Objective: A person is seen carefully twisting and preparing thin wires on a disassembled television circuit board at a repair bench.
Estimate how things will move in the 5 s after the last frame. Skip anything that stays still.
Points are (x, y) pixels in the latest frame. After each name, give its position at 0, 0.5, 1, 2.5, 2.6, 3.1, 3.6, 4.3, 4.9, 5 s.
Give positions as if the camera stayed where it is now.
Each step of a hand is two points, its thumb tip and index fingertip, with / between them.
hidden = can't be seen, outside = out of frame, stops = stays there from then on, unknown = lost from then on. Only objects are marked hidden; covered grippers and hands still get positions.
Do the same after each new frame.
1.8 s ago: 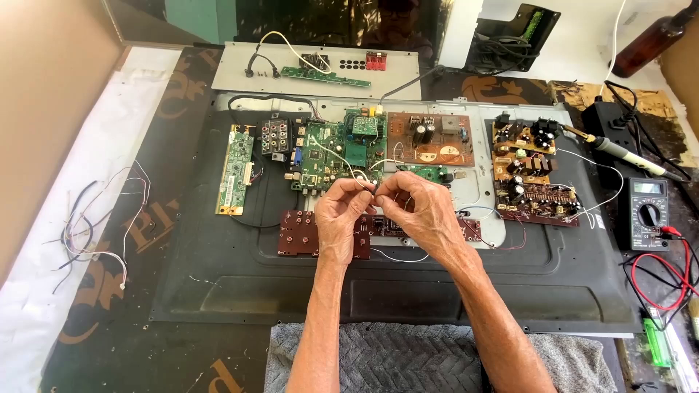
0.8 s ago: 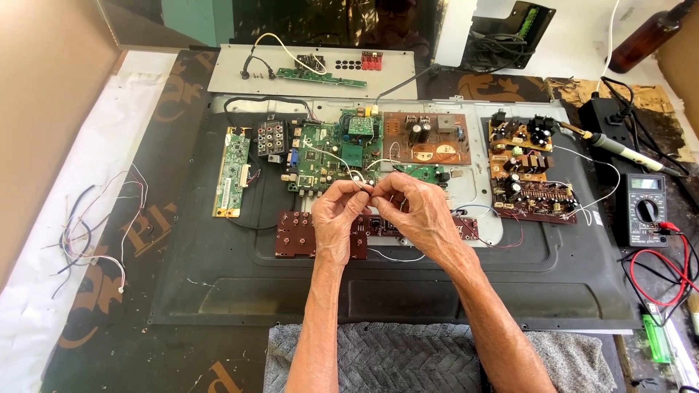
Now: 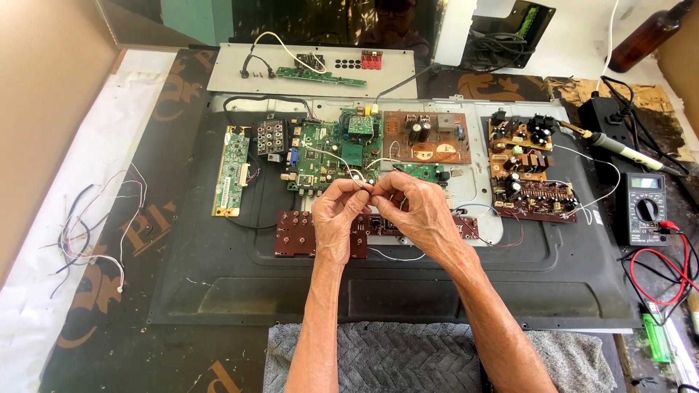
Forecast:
short white wire with connector: (332, 156) (333, 157) (337, 157) (339, 162) (338, 162) (339, 162) (341, 163) (344, 161) stops

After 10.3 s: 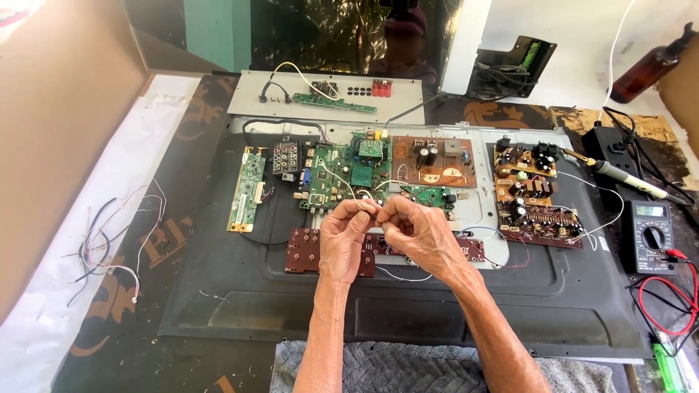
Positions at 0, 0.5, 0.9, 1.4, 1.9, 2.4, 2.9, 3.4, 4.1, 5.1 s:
short white wire with connector: (345, 187) (339, 187) (339, 190) (340, 190) (341, 190) (359, 189) (405, 171) (423, 169) (422, 171) (413, 175)
left hand: (369, 209)/(372, 210) (372, 210)/(376, 209) (373, 213)/(375, 212) (376, 213)/(378, 214) (376, 214)/(378, 216) (391, 223)/(393, 218) (397, 223)/(399, 217) (391, 217)/(395, 213) (386, 213)/(386, 211) (393, 214)/(391, 208)
right hand: (389, 227)/(383, 227) (386, 224)/(382, 224) (381, 224)/(381, 223) (384, 224)/(384, 223) (388, 226)/(387, 226) (386, 211)/(381, 204) (401, 205)/(403, 202) (407, 197)/(405, 195) (399, 196)/(396, 195) (395, 200)/(396, 199)

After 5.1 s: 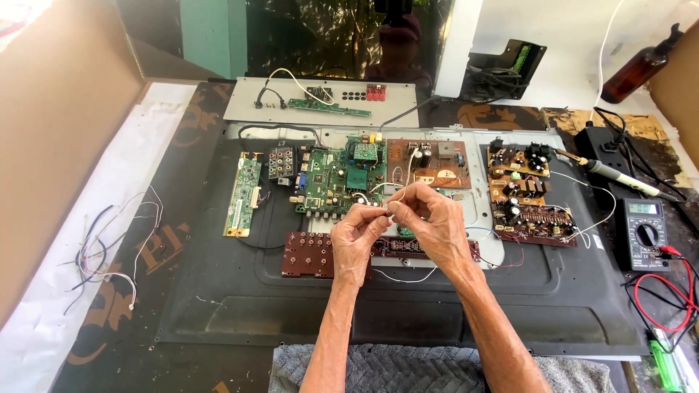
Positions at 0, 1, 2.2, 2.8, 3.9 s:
short white wire with connector: (408, 178) (403, 177) (336, 188) stops
left hand: (389, 216)/(388, 211) (389, 215)/(388, 211) (366, 209)/(365, 206) stops
right hand: (391, 202)/(392, 202) (387, 204)/(387, 204) (374, 224)/(376, 222) (377, 221)/(378, 220) (378, 221)/(378, 221)

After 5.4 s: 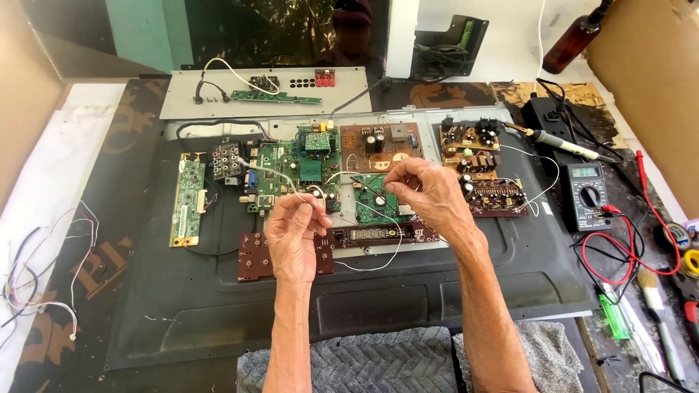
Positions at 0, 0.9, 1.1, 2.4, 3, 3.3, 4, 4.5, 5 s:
short white wire with connector: (282, 177) (353, 199) (355, 202) (366, 189) (379, 183) (367, 182) (355, 171) (343, 172) (348, 177)
left hand: (309, 203)/(309, 199) (349, 215)/(350, 213) (351, 218)/(353, 218) (355, 220)/(357, 220) (353, 216)/(352, 211) (346, 211)/(345, 206) stops
right hand: (385, 186)/(388, 185) (353, 200)/(348, 198) (357, 196)/(351, 194) (367, 171)/(370, 165) (392, 156)/(382, 157) (348, 201)/(347, 195) (343, 206)/(344, 201) (346, 208)/(345, 205) (346, 209)/(347, 209)

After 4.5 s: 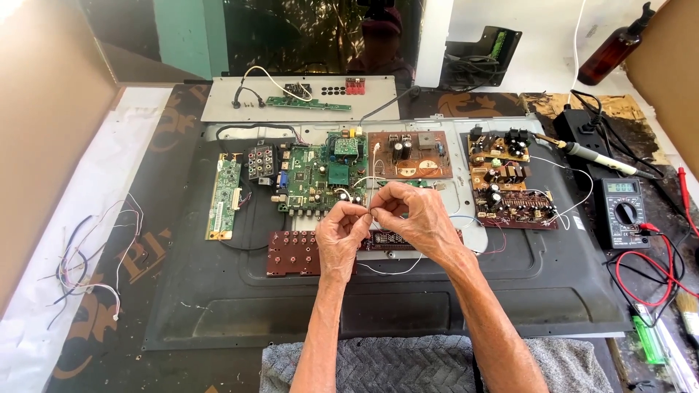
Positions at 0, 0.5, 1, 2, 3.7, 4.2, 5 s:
short white wire with connector: (372, 177) (377, 181) (378, 189) (361, 187) (329, 187) stops
long thin white wire: (406, 272) (406, 272) (404, 272) (399, 274) (427, 251) stops
left hand: (373, 214)/(368, 211) (372, 215)/(369, 211) (374, 212)/(371, 206) (364, 209)/(362, 205) (349, 201)/(346, 200) stops

